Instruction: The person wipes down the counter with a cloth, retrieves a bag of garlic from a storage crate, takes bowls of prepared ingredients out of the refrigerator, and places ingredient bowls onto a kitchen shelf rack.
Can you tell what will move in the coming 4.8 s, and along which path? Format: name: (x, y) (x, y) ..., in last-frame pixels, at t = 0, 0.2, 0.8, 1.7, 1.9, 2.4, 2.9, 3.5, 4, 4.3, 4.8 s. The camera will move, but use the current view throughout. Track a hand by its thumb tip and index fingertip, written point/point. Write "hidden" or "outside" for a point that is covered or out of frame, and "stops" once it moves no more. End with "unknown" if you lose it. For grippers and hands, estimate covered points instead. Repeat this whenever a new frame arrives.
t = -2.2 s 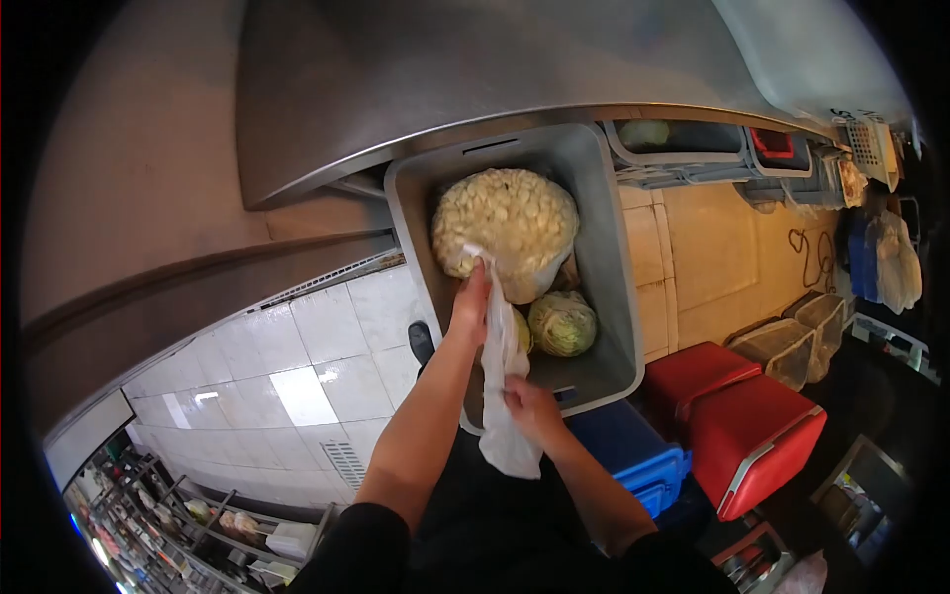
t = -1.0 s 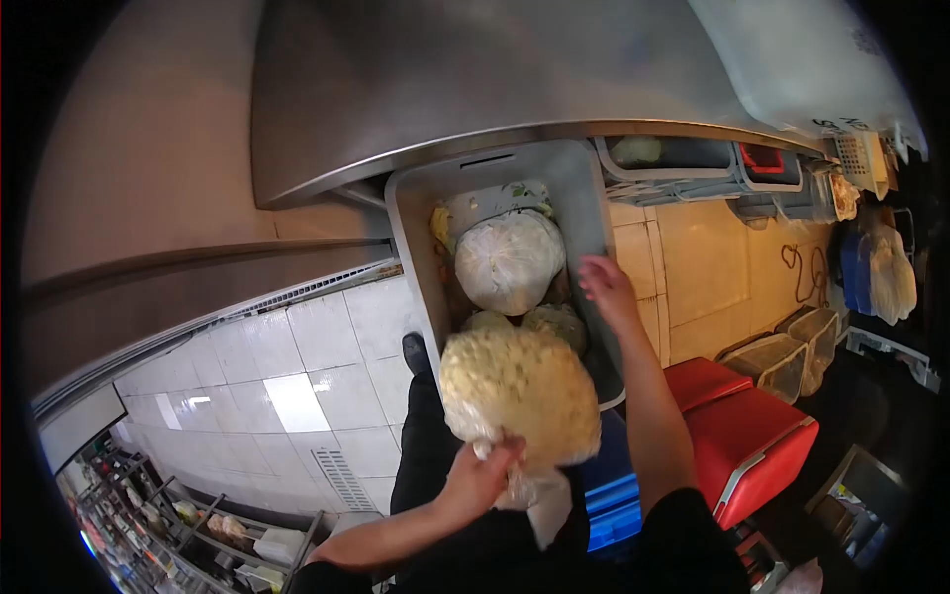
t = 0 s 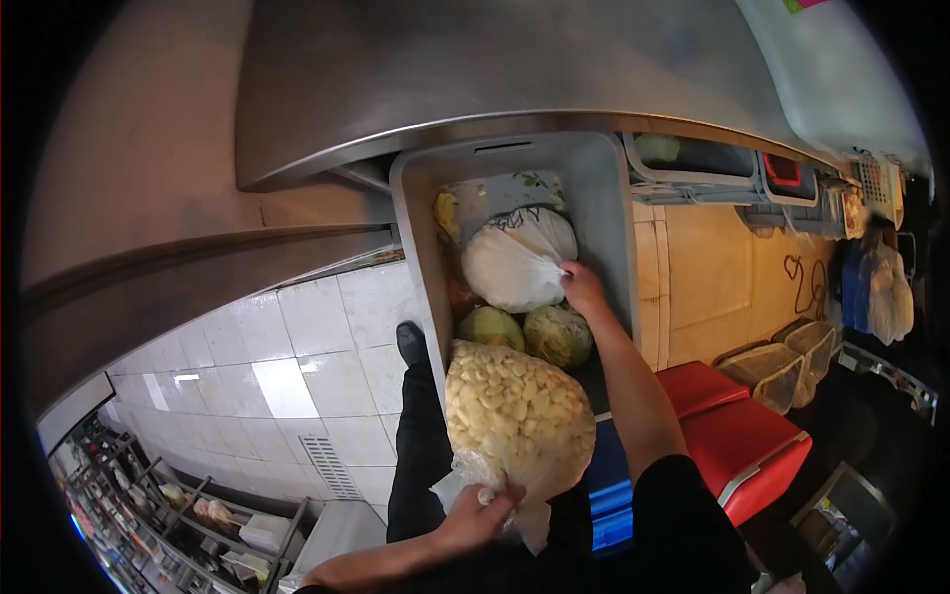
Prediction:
clear bag of peeled garlic: (520, 416) (519, 414) (507, 461) (331, 521) (326, 529) (267, 566) (200, 554) (148, 536) (132, 551) (146, 564) (173, 568)
empty white plastic bag: (522, 520) (524, 519) (490, 584) (377, 584) (374, 571) (292, 583) (208, 565) (150, 541) (134, 559) (148, 567) (171, 564)
left hand: (515, 490)/(517, 498) (513, 490)/(514, 497) (457, 544)/(459, 552) (304, 572)/(311, 568) (309, 572)/(313, 564) outside/(264, 591) (201, 581)/(202, 578) (148, 553)/(149, 553) (134, 573)/(134, 573) (145, 583)/(146, 582) (168, 576)/(173, 580)
right hand: (560, 275)/(560, 257) (536, 274)/(549, 234) (582, 444)/(562, 455) (490, 208)/(488, 227) (414, 288)/(434, 300) (240, 359)/(251, 361) (128, 434)/(131, 431) (130, 419)/(131, 420) (113, 435)/(115, 434) (106, 440)/(107, 438) (115, 460)/(117, 458)

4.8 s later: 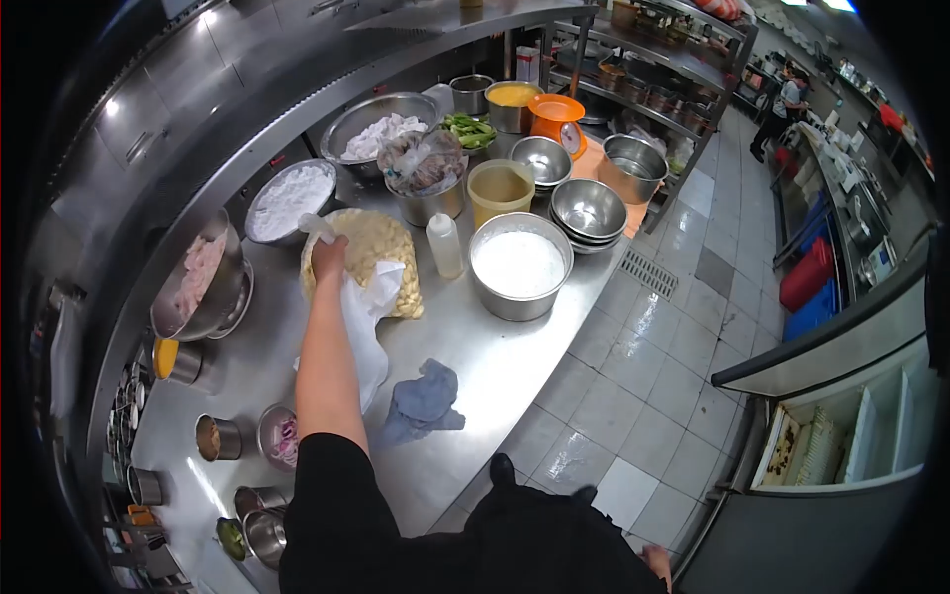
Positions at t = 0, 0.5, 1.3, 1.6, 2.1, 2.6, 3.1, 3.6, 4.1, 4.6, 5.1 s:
left hand: (345, 231)/(332, 227) (478, 340)/(476, 341) (745, 456)/(740, 446) (736, 579)/(736, 573) outside unknown
right hand: (646, 540)/(643, 540) (668, 456)/(665, 458) (631, 590)/(625, 590) outside outside outside outside outside outside outside outside

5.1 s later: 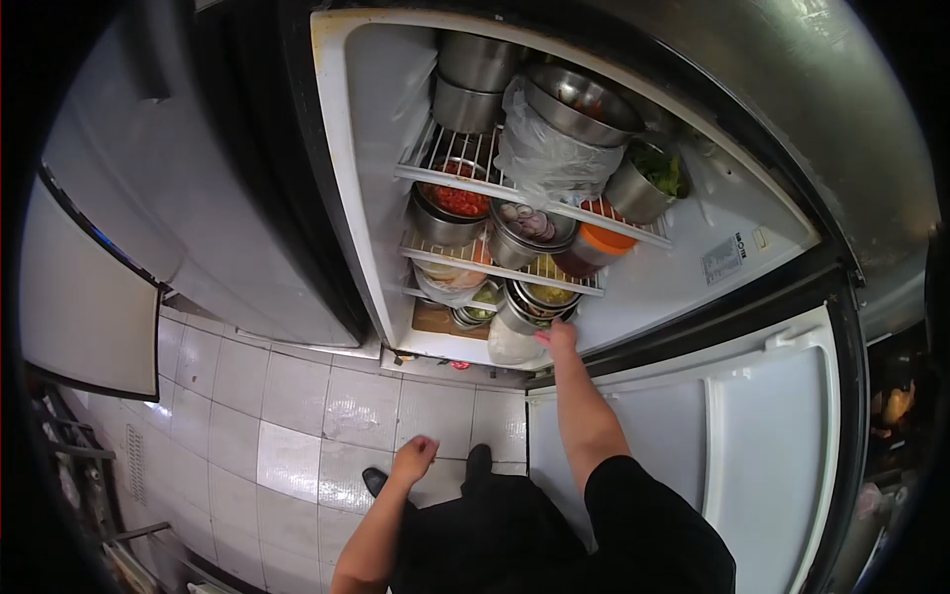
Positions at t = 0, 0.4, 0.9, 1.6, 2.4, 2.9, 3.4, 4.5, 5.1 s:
steel bowl of shredded yellow ginger: (545, 288) (545, 305) (550, 311) (532, 335) (437, 414) (407, 432) (394, 445) (402, 457) (403, 453)
left hand: (436, 438)/(432, 447) (499, 325)/(496, 320) (512, 324)/(502, 326) (485, 348)/(481, 350) (402, 436)/(403, 440) (379, 455)/(380, 454) (363, 463)/(366, 468) (375, 476)/(377, 483) (376, 471)/(378, 476)
right hand: (553, 311)/(554, 313) (547, 340)/(551, 339) (545, 353)/(552, 348) (553, 345)/(549, 339) (537, 336)/(529, 343) (476, 376)/(477, 381) (542, 334)/(538, 328) (545, 267)/(544, 259) (568, 333)/(567, 330)

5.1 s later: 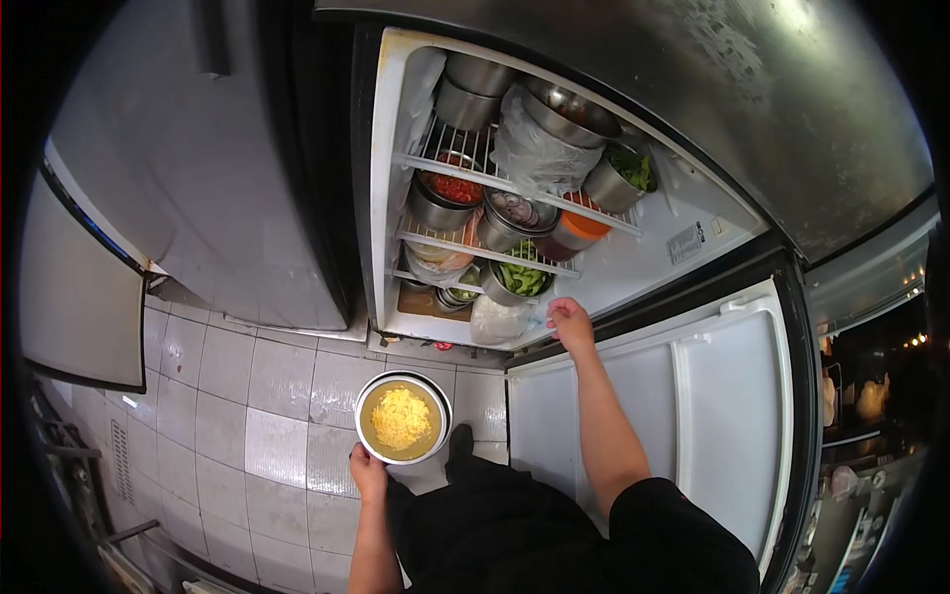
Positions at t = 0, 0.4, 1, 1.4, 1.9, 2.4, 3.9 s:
steel bowl of shredded yellow ginger: (402, 419) (407, 422) (401, 427) (399, 425) (411, 422) (403, 423) (387, 407)
steel bowl of carrot strips with plastic wrap: (570, 113) (570, 113) (560, 124) (569, 140) (561, 140) (560, 139) (435, 281)
right hand: (550, 307)/(549, 305) (560, 167)/(580, 148) (574, 142)/(590, 132) (619, 130)/(628, 114) (586, 146)/(607, 137) (568, 147)/(600, 139) (466, 357)/(489, 332)

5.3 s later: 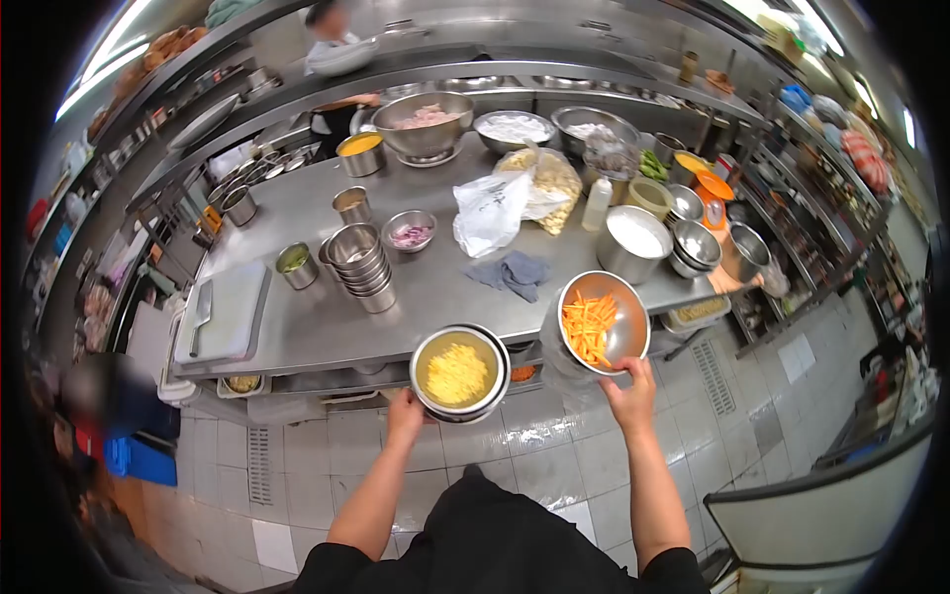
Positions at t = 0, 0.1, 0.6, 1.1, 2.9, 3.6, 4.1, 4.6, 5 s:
steel bowl of shredded yellow ginger: (459, 371) (440, 347) (434, 274) (432, 268) (432, 268) (433, 266) (451, 207) (480, 214) (380, 326)
steel bowl for leafy greens: (460, 407) (444, 383) (444, 303) (436, 292) (436, 292) (436, 292) (439, 268) (425, 280) (335, 385)
steel bowl of sliced mushrooms: (460, 419) (445, 395) (448, 317) (441, 296) stops
steel bowl of carrot strips with plastic wrap: (603, 322) (574, 301) (515, 246) stops
left hand: (421, 388)/(426, 393) (407, 368)/(412, 373) (411, 302)/(416, 306) (353, 473)/(358, 478) unknown
right hand: (602, 377)/(620, 365) (578, 351)/(594, 338) (523, 285)/(531, 273) (475, 362)/(469, 355) unknown

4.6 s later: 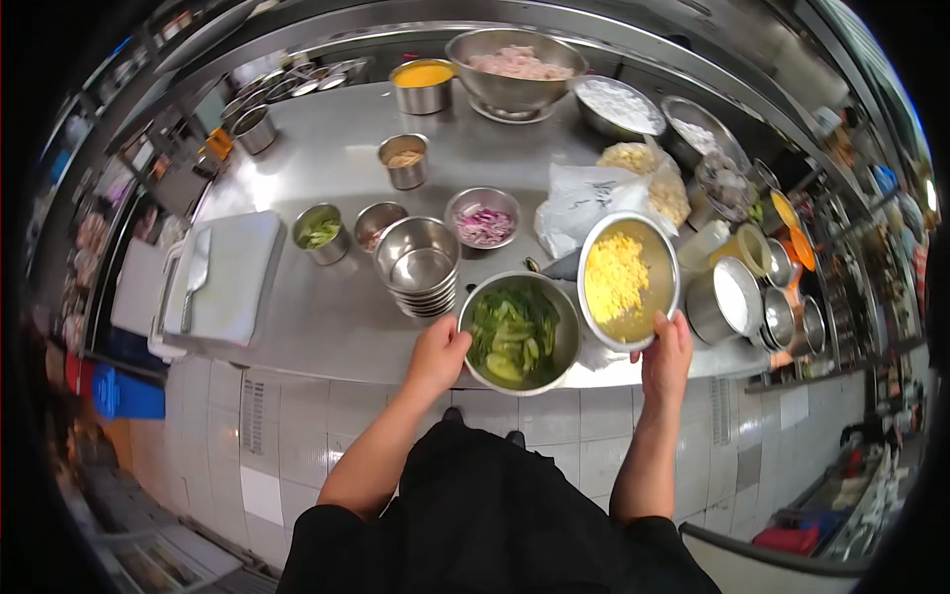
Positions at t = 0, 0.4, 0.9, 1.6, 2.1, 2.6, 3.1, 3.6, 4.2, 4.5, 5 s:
steel bowl of shredded yellow ginger: (628, 281) (455, 393) (250, 394) (200, 280) (187, 294) (179, 306) (211, 347) (292, 359) (306, 313) stops
steel bowl for leafy greens: (518, 333) (375, 432) (234, 465) (141, 345) (162, 315) (165, 301) (199, 247) (204, 243) (211, 235) stops
steel cup of green vegetable pieces: (319, 233) (319, 233) (319, 233) (319, 233) (319, 233) (319, 233) (319, 233) (319, 233) (319, 233) (316, 233) (295, 244)
left hand: (463, 331)/(453, 341) (341, 459)/(344, 463) (229, 494)/(223, 479) (134, 359)/(133, 353) (150, 319)/(152, 301) (149, 304)/(148, 292) (165, 259)/(174, 256) (173, 253)/(177, 244) (272, 243)/(278, 231) (296, 253)/(296, 248) (282, 264)/(280, 261)
right hand: (659, 309)/(652, 311) (494, 381)/(491, 386) (248, 393)/(250, 396) (194, 283)/(195, 286) (181, 308)/(185, 308) (174, 326)/(177, 326) (206, 372)/(208, 373) (291, 386)/(294, 388) (376, 394)/(375, 397) (337, 329)/(346, 332) (330, 317)/(345, 321)

